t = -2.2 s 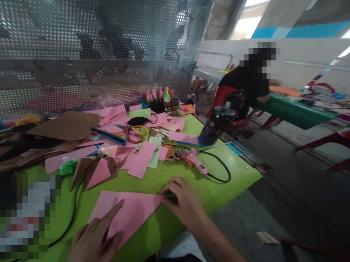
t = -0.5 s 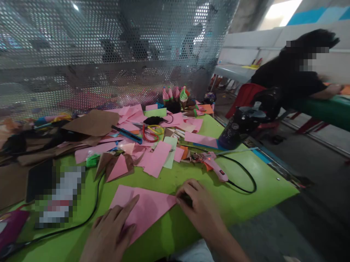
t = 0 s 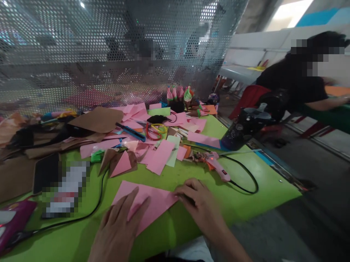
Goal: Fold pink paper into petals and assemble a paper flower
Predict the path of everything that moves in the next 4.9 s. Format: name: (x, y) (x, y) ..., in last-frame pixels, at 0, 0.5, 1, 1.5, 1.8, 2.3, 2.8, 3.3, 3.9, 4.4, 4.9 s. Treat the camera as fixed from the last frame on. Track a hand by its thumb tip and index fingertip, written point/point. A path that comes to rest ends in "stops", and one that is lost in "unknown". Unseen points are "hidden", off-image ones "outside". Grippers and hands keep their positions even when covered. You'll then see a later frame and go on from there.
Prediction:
pink paper sheet: (141, 204) (135, 206) (133, 209) (133, 207) (134, 210) (138, 215) (151, 225) (151, 230) (145, 218) (148, 208) (150, 202)
left hand: (126, 219)/(149, 200) (150, 234)/(164, 213) (158, 236)/(163, 214) (144, 240)/(159, 217) outside/(131, 239) outside/(123, 241) (131, 258)/(138, 233) (125, 258)/(134, 237) (117, 239)/(121, 234) (119, 230)/(119, 236) (122, 242)/(143, 215)
right hand: (180, 195)/(173, 196) (180, 196)/(172, 195) (173, 227)/(159, 210) (187, 218)/(176, 199) (187, 218)/(175, 200) (190, 229)/(180, 218) outside/(178, 258) (172, 227)/(159, 220) (165, 216)/(164, 217) (166, 202)/(165, 179) (163, 204)/(157, 193)

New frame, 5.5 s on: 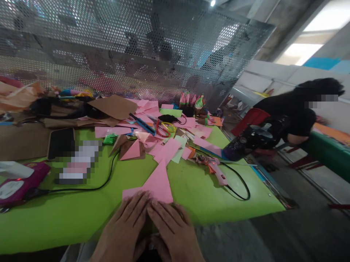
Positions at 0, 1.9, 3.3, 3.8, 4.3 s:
pink paper sheet: (157, 188) (146, 189) hidden hidden hidden
blue utility knife: (144, 126) (144, 126) (144, 126) (143, 121) (157, 119)
left hand: (147, 230)/(153, 203) (124, 222)/(130, 220) unknown
right hand: (156, 232)/(149, 210) (166, 201)/(157, 199) (153, 157)/(144, 152) (149, 127)/(147, 122) (163, 128)/(162, 119)

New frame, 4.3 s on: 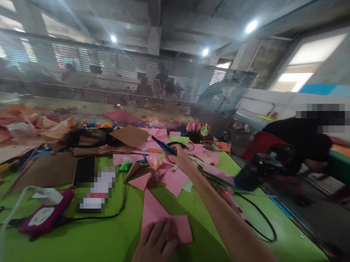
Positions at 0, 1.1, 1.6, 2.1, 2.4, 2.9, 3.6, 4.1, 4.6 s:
blue utility knife: (166, 148) outside outside outside outside outside outside outside outside
right hand: (172, 156)/(170, 148) outside/(227, 250) outside/(222, 257) outside/(220, 260) outside/(219, 261) outside/(213, 261) outside outside/(195, 261) outside/(186, 260)

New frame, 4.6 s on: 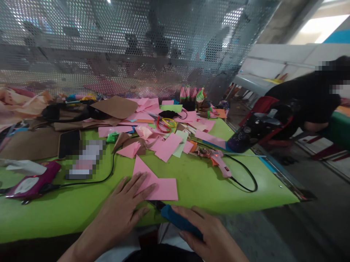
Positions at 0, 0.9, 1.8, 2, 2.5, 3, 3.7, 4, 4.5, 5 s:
pink paper sheet: (150, 183) (153, 184) (155, 188) (155, 186) (153, 183) (155, 153) (125, 126) (125, 125) (135, 131) (151, 138)
blue utility knife: (177, 219) (178, 219) (172, 152) (158, 136) (158, 124) stops
pink paper offcut strip: hidden hidden hidden hidden hidden (167, 171) (163, 182) (165, 180) (169, 150) (173, 146)
left hand: (148, 208)/(156, 185) (140, 194)/(154, 182) (142, 193)/(154, 173) (145, 195)/(154, 170) (143, 176)/(143, 175) (147, 151)/(142, 156) (119, 130)/(117, 131) (120, 131)/(117, 131) (128, 134)/(127, 132) (145, 138)/(146, 137)
right hand: (185, 232)/(172, 208) (186, 230)/(173, 208) (179, 164)/(172, 145) (168, 145)/(160, 132) (162, 130)/(161, 121) (164, 139)/(163, 139) (165, 183)/(155, 178) (168, 170)/(161, 162) (171, 146)/(170, 144) (162, 137)/(167, 144)

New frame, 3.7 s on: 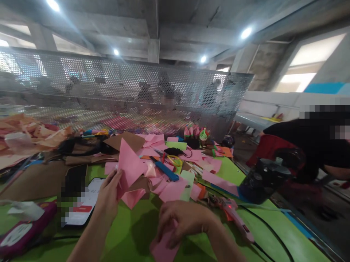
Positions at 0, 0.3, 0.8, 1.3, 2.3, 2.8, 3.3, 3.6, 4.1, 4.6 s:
pink paper sheet: (130, 166) (130, 165) (139, 171) (155, 182) (155, 238) outside (161, 259) (162, 250) stops
pink paper offcut strip: (166, 244) (168, 239) (173, 196) (178, 193) stops
left hand: (124, 171)/(122, 171) (125, 172)/(122, 172) (132, 175)/(131, 172) (149, 181)/(149, 179) (151, 239)/(146, 219) outside/(139, 231) outside (141, 260)/(141, 254) (138, 261)/(146, 257) (138, 259)/(145, 253)
right hand: (168, 245)/(157, 237) (171, 224)/(164, 211) (175, 191)/(174, 188) (166, 183)/(172, 190) (201, 253)/(165, 234) outside outside (186, 249)/(188, 257) (184, 249)/(175, 250) (183, 247)/(174, 244)

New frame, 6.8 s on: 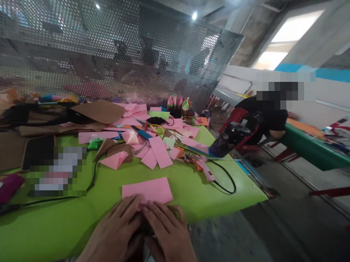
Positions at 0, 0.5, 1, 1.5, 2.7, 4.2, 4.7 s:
pink paper sheet: (147, 192) (146, 195) (150, 194) (154, 196) (147, 218) (141, 200) (141, 199)
left hand: (136, 227)/(148, 209) (110, 235)/(131, 213) (143, 201)/(144, 179) (147, 199)/(153, 186) (107, 230)/(140, 216) (121, 202)/(122, 196) (120, 201)/(123, 198)
right hand: (147, 234)/(143, 210) (167, 225)/(159, 206) (168, 224)/(160, 208) (169, 226)/(160, 209) (172, 206)/(164, 211) (161, 199)/(156, 196) (160, 196)/(155, 194)

